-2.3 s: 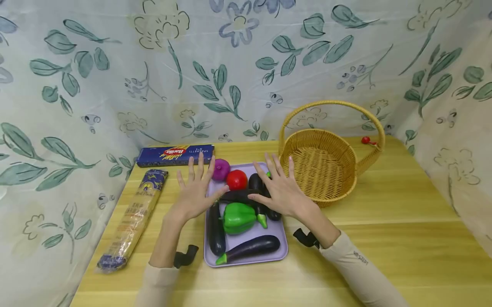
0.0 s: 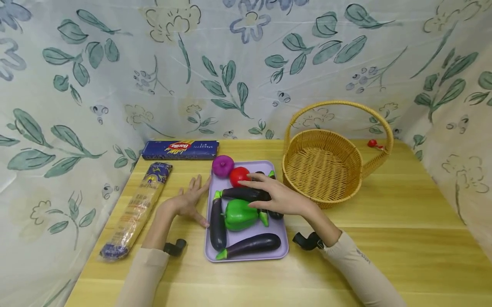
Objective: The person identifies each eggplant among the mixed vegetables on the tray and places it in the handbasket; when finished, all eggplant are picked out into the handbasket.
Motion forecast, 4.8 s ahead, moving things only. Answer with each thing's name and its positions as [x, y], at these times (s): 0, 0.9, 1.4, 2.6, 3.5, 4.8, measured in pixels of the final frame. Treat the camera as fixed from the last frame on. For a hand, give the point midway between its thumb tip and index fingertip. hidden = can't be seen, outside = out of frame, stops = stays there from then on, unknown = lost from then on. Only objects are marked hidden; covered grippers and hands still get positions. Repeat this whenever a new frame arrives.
dark purple eggplant: [243, 194] [242, 195] [253, 183] [325, 144] [325, 151] [322, 155]
right hand: [248, 194] [251, 196] [262, 185] [339, 142] [336, 146] [331, 152]

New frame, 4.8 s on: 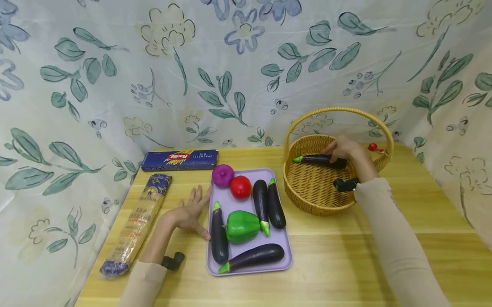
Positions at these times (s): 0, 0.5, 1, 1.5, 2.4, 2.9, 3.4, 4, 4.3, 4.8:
dark purple eggplant: [254, 256] [254, 256] [254, 256] [254, 256] [254, 256] [252, 256] [251, 256] [254, 257] [263, 246] [298, 183]
right hand: [331, 158] [324, 157] [308, 160] [282, 191] [253, 255] [257, 261] [256, 261] [262, 260] [272, 250] [310, 188]

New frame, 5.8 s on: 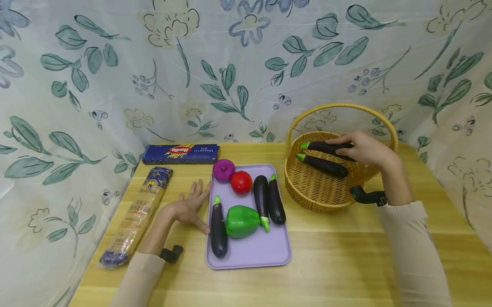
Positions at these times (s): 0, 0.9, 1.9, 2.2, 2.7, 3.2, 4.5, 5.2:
dark purple eggplant: [331, 149] [329, 157] [329, 161] [330, 161] [326, 159] stops
right hand: [335, 148] [333, 151] [328, 155] [327, 156] [315, 144] [290, 177] [274, 202] [277, 203]

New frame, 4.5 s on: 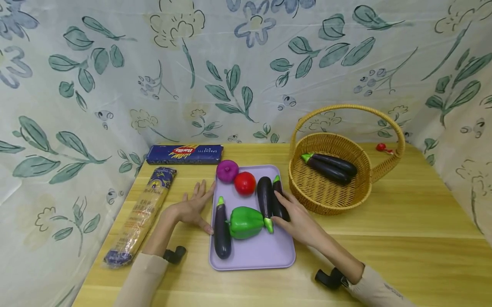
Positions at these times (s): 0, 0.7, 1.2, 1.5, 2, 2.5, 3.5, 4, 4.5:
dark purple eggplant: [280, 200] [277, 200] [280, 200] [280, 201] [291, 196] [322, 165] [326, 168] [321, 175] [322, 176]
right hand: [278, 204] [281, 205] [285, 204] [286, 206] [298, 199] [331, 168] [333, 168] [329, 177] [331, 177]

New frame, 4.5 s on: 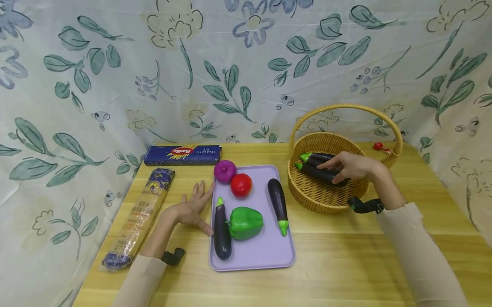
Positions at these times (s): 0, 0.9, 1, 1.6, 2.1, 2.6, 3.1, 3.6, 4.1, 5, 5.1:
dark purple eggplant: [222, 230] [222, 230] [222, 230] [222, 230] [222, 230] [222, 230] [221, 229] [221, 229] [222, 233] [218, 252] [223, 249]
right hand: [330, 176] [328, 178] [328, 179] [322, 176] [290, 181] [231, 242] [222, 259] [221, 259] [221, 264] [221, 278] [226, 275]

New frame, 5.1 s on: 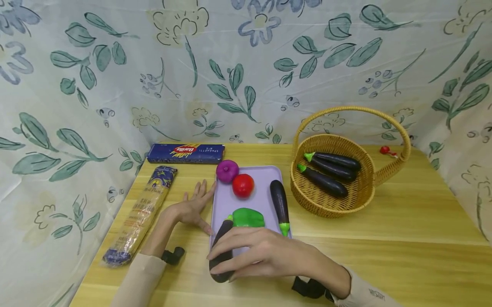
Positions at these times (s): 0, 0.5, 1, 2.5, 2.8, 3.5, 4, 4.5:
dark purple eggplant: [223, 251] [259, 216] [307, 167] [313, 158] [313, 159] [313, 164] [312, 165] hidden
right hand: [225, 277] [263, 229] [303, 170] [311, 156] [309, 159] [309, 163] stops

